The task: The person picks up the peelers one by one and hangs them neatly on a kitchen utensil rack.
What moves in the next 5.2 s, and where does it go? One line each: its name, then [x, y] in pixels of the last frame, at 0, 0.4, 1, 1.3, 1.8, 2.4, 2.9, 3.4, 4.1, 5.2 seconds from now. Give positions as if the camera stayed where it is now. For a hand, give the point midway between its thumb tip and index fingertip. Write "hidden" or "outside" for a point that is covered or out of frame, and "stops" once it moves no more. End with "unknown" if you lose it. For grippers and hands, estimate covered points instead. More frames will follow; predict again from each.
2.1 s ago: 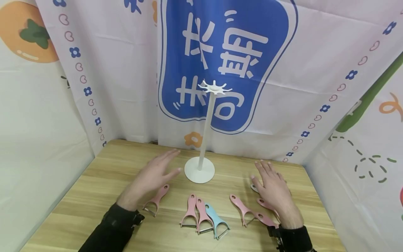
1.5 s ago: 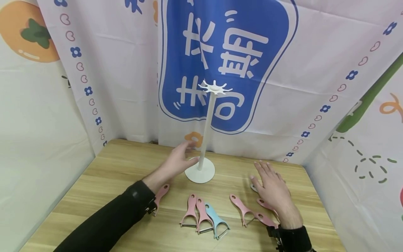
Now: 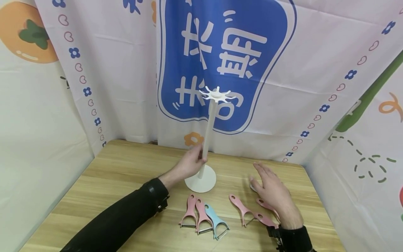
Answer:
pink peeler: [242, 209] [242, 209] [242, 209] [238, 205] [238, 205] [238, 203] [237, 192] [238, 183] [239, 170] [240, 141]
left hand: [201, 155] [202, 159] [201, 160] [202, 161] [201, 162] [201, 165] [201, 171] stops
right hand: [247, 171] [240, 181] [231, 194] [230, 198] [231, 203] [231, 202] [231, 190] [230, 180] [232, 165] [234, 136]

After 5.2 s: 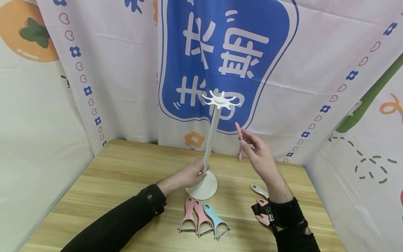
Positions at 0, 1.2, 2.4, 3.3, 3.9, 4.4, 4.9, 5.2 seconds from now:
pink peeler: [241, 141] [232, 118] [225, 110] [223, 113] stops
right hand: [235, 136] [226, 111] [217, 105] [219, 111] [230, 126] [237, 141] [240, 152] [242, 159]

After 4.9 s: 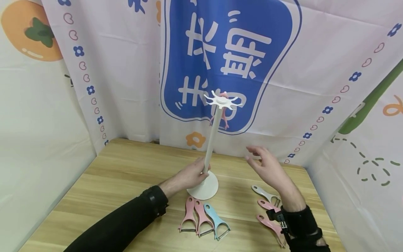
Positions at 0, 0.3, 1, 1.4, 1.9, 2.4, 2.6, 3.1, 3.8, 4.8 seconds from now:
white peeler: [265, 194] [265, 194] [265, 194] [265, 194] [257, 190] [259, 191] [258, 191] [259, 191] [258, 184] [257, 168]
right hand: [241, 152] [243, 159] [246, 175] [248, 182] [253, 188] [255, 192] [256, 192] [256, 191] [253, 185] [250, 167]

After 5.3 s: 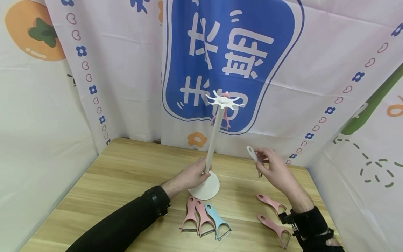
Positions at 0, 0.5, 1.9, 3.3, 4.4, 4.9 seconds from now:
white peeler: [256, 160] [257, 149] [251, 126] [242, 110] [237, 114] [235, 114]
right hand: [249, 156] [250, 146] [247, 122] [237, 107] [230, 111] [228, 111]

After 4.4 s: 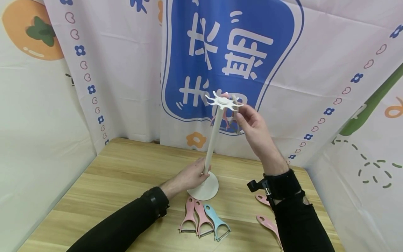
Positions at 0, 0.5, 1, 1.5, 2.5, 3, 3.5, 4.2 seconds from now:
right hand: [229, 111] [228, 112] [228, 114] [232, 122] [249, 144] [256, 155] [259, 165] [258, 184]

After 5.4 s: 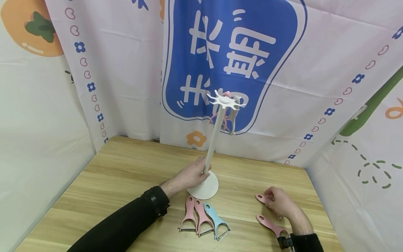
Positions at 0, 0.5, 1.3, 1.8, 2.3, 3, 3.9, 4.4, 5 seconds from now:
pink peeler: [267, 201] [267, 201] [266, 199] [265, 193] [265, 185] [266, 174] [269, 158] [269, 148] [266, 137]
right hand: [259, 198] [259, 200] [258, 198] [258, 192] [258, 183] [258, 170] [262, 155] [262, 145] [258, 136]

